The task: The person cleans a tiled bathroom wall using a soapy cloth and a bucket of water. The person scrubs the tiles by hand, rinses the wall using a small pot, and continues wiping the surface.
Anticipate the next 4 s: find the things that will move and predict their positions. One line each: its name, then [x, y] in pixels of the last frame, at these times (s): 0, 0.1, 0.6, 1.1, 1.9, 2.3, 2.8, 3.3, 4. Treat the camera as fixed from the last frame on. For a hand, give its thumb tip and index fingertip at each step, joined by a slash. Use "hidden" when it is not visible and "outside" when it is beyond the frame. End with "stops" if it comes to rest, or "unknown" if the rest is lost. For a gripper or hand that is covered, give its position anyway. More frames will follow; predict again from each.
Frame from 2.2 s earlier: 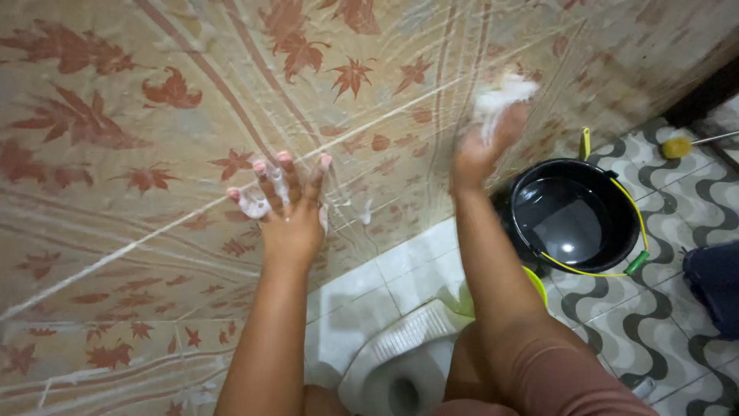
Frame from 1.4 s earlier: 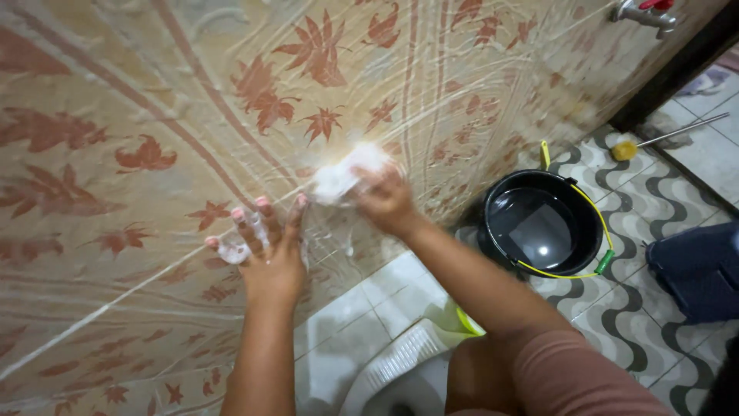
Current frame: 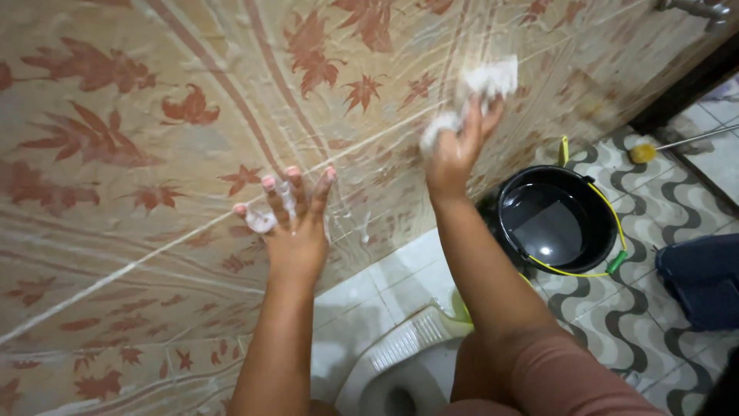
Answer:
white soapy cloth: [482, 88] [472, 59] [414, 119] [366, 197] [476, 104] [490, 175] [496, 153] [491, 184] [449, 219]
left hand: [305, 203]/[331, 172] [301, 205]/[330, 173] [292, 217]/[320, 182] [287, 223]/[316, 185] [289, 227]/[326, 194] [315, 228]/[327, 197] [409, 218]/[430, 185] [421, 190]/[448, 167] [422, 193]/[449, 170]
right hand: [448, 134]/[472, 99] [433, 127]/[461, 86] [399, 162]/[408, 140] [374, 214]/[367, 213] [447, 143]/[462, 118] [465, 192]/[492, 167] [486, 176]/[504, 159] [477, 194]/[502, 184] [464, 207]/[465, 201]

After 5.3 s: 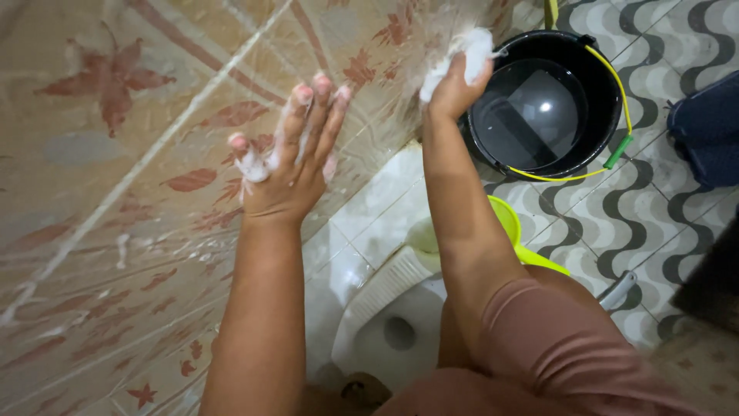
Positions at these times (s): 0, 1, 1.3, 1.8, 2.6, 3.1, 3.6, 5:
white soapy cloth: [462, 58] [444, 79] [415, 125] [406, 132] [429, 86] [358, 148] [327, 162] [269, 259]
left hand: [311, 138]/[336, 96] [316, 138]/[344, 97] [320, 138]/[347, 96] [325, 138]/[345, 95] [304, 138]/[321, 95] [208, 276]/[207, 227] [166, 285]/[177, 258] outside/[45, 415]
right hand: [462, 47]/[483, 38] [427, 89]/[455, 86] [413, 114]/[416, 108] [392, 140]/[411, 116] [417, 100]/[444, 74] [356, 156]/[368, 130] [310, 191]/[310, 164] [282, 285]/[261, 280]

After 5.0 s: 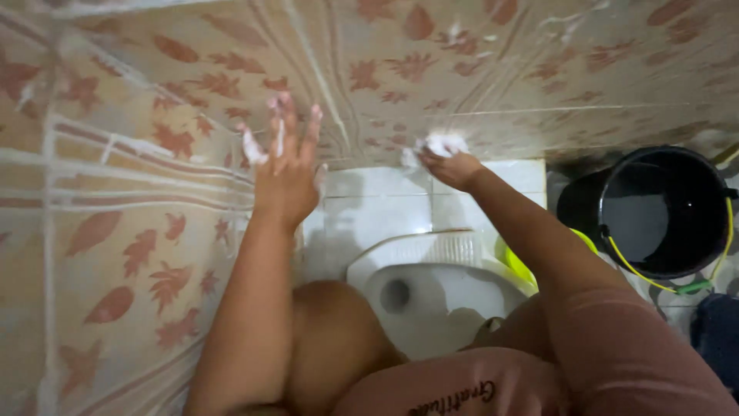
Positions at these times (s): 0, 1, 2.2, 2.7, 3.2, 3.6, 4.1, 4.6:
white soapy cloth: [439, 146] [405, 97] [414, 57] [367, 149] [356, 166] [318, 167] [363, 143] [392, 144]
left hand: [321, 172]/[318, 112] [310, 152]/[303, 116] [312, 166]/[302, 111] [285, 159]/[275, 109] [273, 160]/[259, 127] [278, 160]/[262, 121] [273, 161]/[265, 116] [292, 165]/[263, 119]
right hand: [429, 172]/[415, 156] [406, 136]/[390, 129] [419, 114]/[404, 96] [363, 175]/[351, 166] [333, 188]/[324, 178] [290, 191]/[277, 170] [358, 175]/[345, 166] [407, 165]/[389, 156]

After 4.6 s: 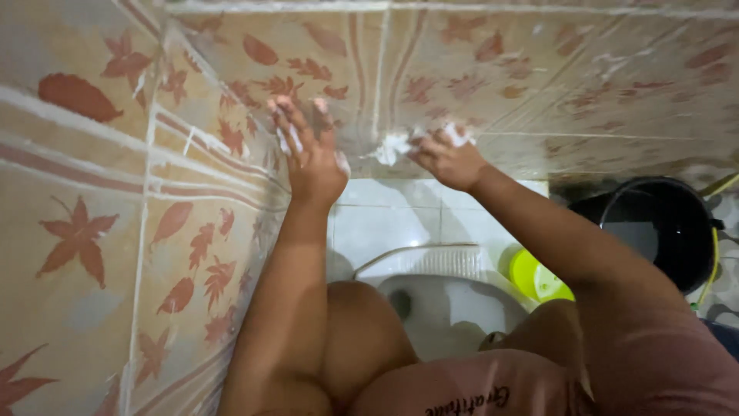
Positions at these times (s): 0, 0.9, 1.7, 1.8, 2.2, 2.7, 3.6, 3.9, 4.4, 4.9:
white soapy cloth: [416, 142] [499, 206] [591, 203] [623, 201] [634, 181] [683, 193] [591, 193] [622, 188] [550, 193] [514, 192]
left hand: [331, 147]/[320, 98] [498, 230]/[530, 204] [561, 212]/[613, 194] [567, 177]/[621, 181] [566, 158]/[610, 156] [575, 154]/[618, 159] [578, 159]/[621, 160] [575, 155]/[620, 157] [567, 153]/[614, 156] [572, 150]/[615, 152]
right hand: [427, 162]/[412, 153] [501, 210]/[520, 181] [583, 216]/[607, 203] [613, 214]/[649, 209] [619, 180]/[647, 197] [683, 193]/[698, 195] [580, 187]/[603, 194] [621, 185]/[626, 181] [562, 187]/[560, 186] [515, 185]/[527, 185]

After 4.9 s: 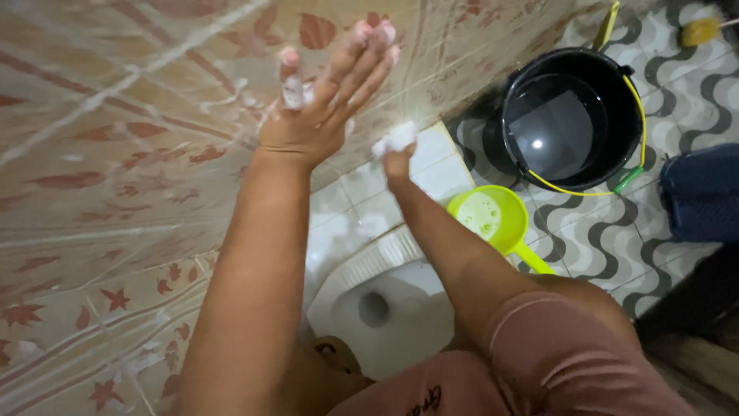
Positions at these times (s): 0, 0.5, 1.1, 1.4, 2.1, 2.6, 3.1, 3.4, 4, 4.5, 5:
white soapy cloth: [396, 140] [450, 89] [429, 92] [357, 120] [352, 129] [324, 158] [347, 153] [385, 135] [266, 184] [230, 224] [226, 228]
left hand: [338, 84]/[383, 52] [329, 86]/[378, 52] [240, 218]/[249, 154] [178, 250]/[167, 192] [177, 234]/[166, 190] [180, 239]/[164, 200] [184, 239]/[166, 210] [180, 246]/[165, 212] [155, 255]/[146, 225] [133, 268]/[125, 240] [141, 273]/[136, 237]
right hand: [391, 134]/[405, 124] [437, 91]/[463, 89] [420, 86]/[459, 82] [346, 133]/[382, 107] [345, 142]/[376, 108] [334, 166]/[365, 136] [343, 168]/[373, 130] [377, 133]/[399, 112] [262, 200]/[250, 196] [232, 237]/[206, 235] [229, 243]/[203, 239]

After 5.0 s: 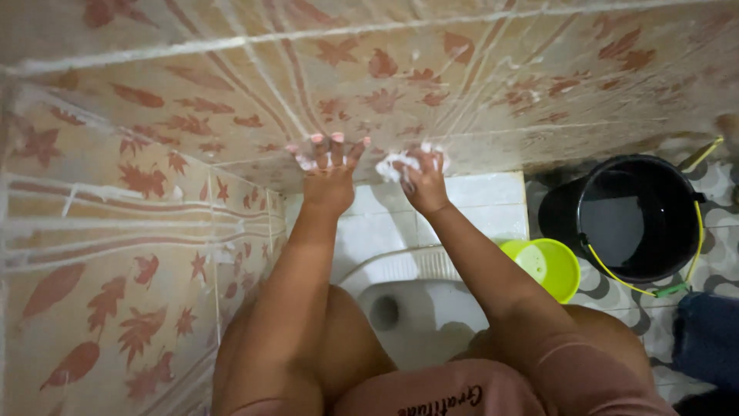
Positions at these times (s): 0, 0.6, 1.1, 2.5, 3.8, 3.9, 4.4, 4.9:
white soapy cloth: [408, 163] [371, 165] [295, 194] [413, 176] [444, 193] [417, 213] [384, 222] [494, 67]
left hand: [339, 166]/[367, 139] [267, 208]/[262, 161] [265, 203]/[262, 166] [273, 208]/[276, 167] [385, 229]/[382, 183] [408, 245]/[395, 195] [389, 226]/[388, 203] [345, 205]/[345, 163]
right hand: [400, 175]/[391, 162] [356, 191]/[345, 185] [253, 225]/[237, 207] [409, 205]/[402, 197] [450, 203]/[439, 191] [429, 218]/[430, 198] [382, 253]/[391, 208] [456, 102]/[469, 80]

